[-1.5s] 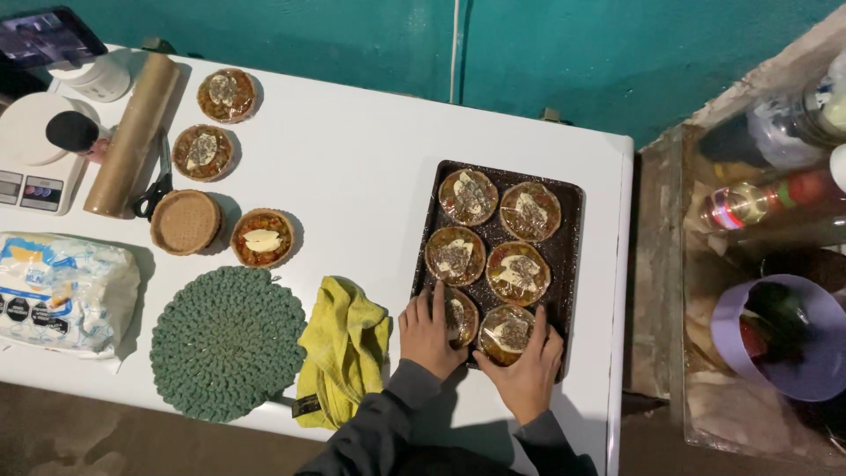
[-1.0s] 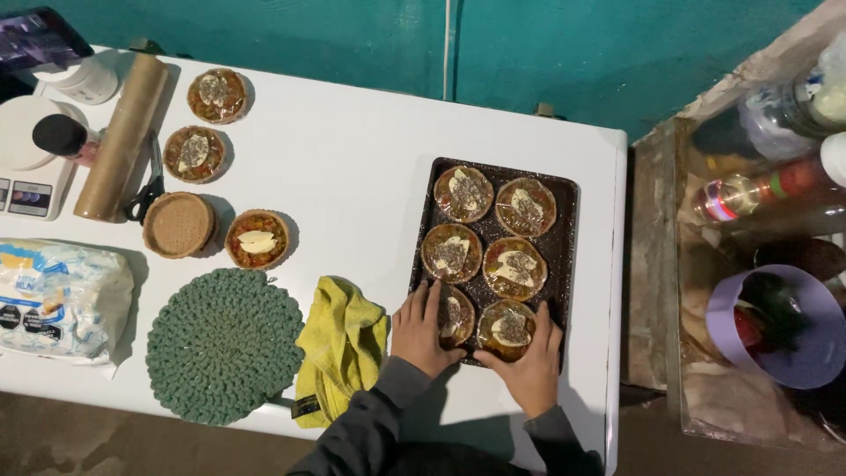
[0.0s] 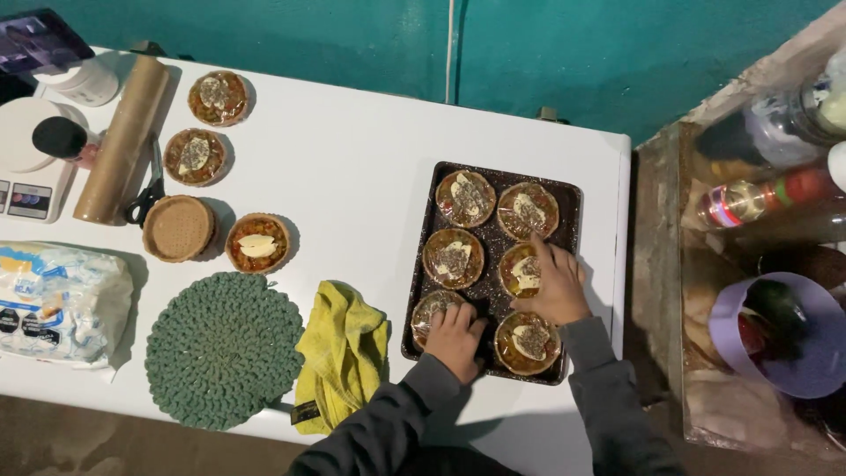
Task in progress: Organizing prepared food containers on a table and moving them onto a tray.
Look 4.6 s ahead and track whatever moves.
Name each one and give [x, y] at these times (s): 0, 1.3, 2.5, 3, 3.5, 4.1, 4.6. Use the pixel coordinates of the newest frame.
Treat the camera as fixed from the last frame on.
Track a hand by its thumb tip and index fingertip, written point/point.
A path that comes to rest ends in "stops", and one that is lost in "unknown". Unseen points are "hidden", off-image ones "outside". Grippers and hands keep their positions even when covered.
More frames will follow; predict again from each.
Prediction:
plastic-wrapped tart: [196, 156] [196, 156] [195, 149] [448, 255] [495, 298] [486, 301] [486, 301]
left hand: [474, 360]/[481, 319] [512, 326]/[497, 277] [229, 158]/[173, 122] [451, 296]/[451, 222] [487, 337]/[528, 273] [478, 292]/[481, 212] [248, 113]/[177, 101]
right hand: [511, 309]/[538, 232] [512, 239]/[556, 180] [575, 307]/[616, 284] [556, 312]/[594, 287] [559, 327]/[596, 300] [555, 323]/[593, 294] [565, 310]/[601, 286]

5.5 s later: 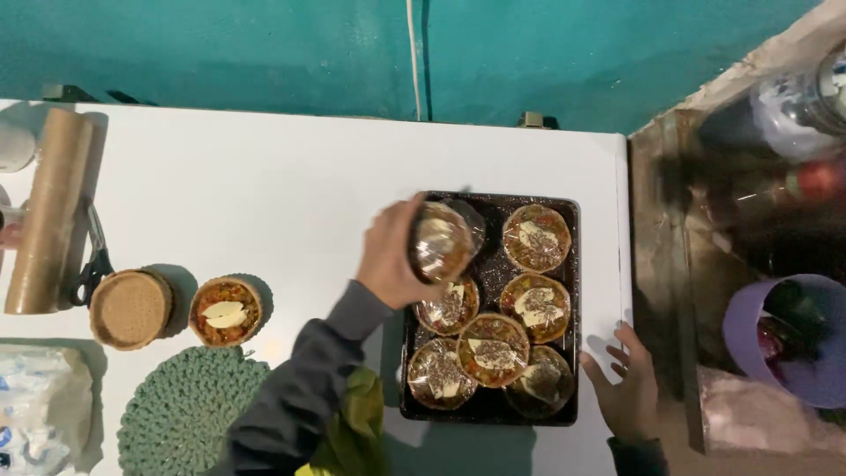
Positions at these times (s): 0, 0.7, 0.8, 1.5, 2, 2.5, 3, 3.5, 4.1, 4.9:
dark speckled baking tray: [490, 308] [490, 308] [490, 308] [490, 308] [490, 308] [490, 308] [490, 308] [490, 308] [494, 303] [529, 270]
plastic-wrapped tart: [440, 242] [518, 276] [518, 275] [503, 275] [501, 273] [507, 273] [502, 277] [530, 278] stops
left hand: [441, 284]/[416, 195] [502, 312]/[519, 229] [494, 304]/[509, 225] [454, 296]/[459, 259] [456, 292]/[458, 259] [458, 292]/[461, 264] [455, 294]/[460, 269] [438, 292]/[436, 261] [405, 316]/[413, 298] [433, 282]/[433, 265]
right hand: [584, 359]/[621, 327] [592, 369]/[634, 333] [592, 369]/[634, 334] [551, 289]/[550, 273] [540, 272]/[539, 267] [547, 272]/[543, 262] [538, 278]/[531, 261] [552, 289]/[549, 273] [594, 331]/[579, 323] [632, 289]/[613, 287]

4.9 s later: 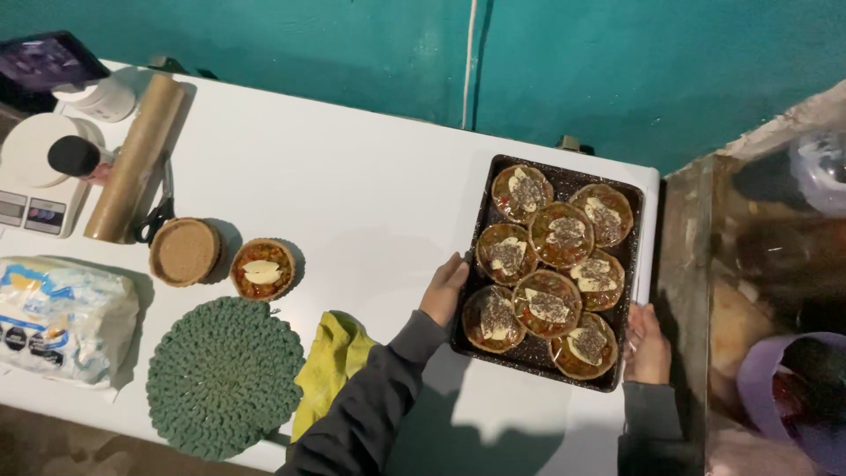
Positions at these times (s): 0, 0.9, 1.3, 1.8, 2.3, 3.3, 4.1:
yellow cloth: [332, 364] [467, 419] [445, 414] [467, 415] [427, 418] [489, 445] [447, 469]
left hand: [460, 267]/[461, 254] [430, 420]/[441, 407] [455, 441]/[449, 397] outside/[439, 430] [365, 429]/[412, 426] outside/[452, 444] outside/[450, 421]
right hand: [651, 308]/[631, 306] [453, 427]/[448, 406] [472, 421]/[459, 388] [489, 445]/[457, 429] outside/[467, 423] [479, 434]/[475, 395] outside

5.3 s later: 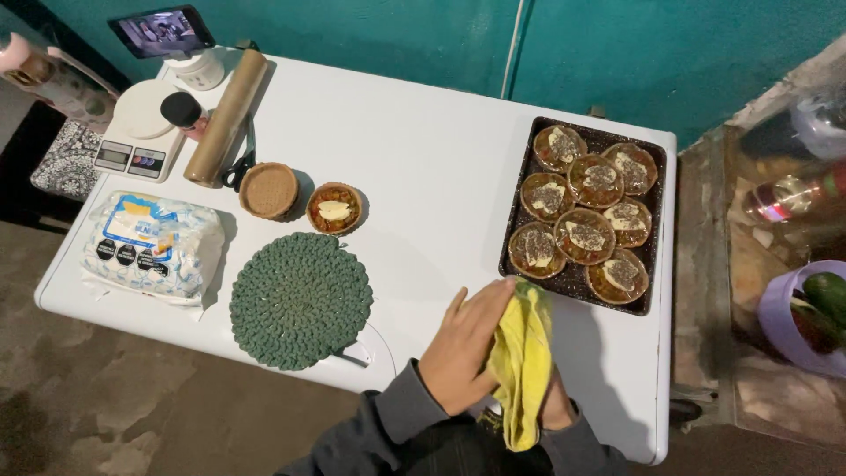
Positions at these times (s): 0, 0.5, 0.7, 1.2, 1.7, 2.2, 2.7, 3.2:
yellow cloth: [521, 360] [482, 352] [456, 325] [475, 368] [487, 353] [517, 355] stops
left hand: [519, 354]/[512, 284] [514, 339]/[514, 315] [474, 323]/[481, 295] [421, 334]/[435, 320] [348, 356]/[341, 339] [469, 398]/[472, 389] [558, 459]/[563, 444] outside
right hand: [531, 360]/[519, 308] [497, 350]/[475, 329] [494, 347]/[489, 335] [478, 353]/[483, 320] [519, 374]/[538, 331] [565, 426]/[567, 396] outside outside

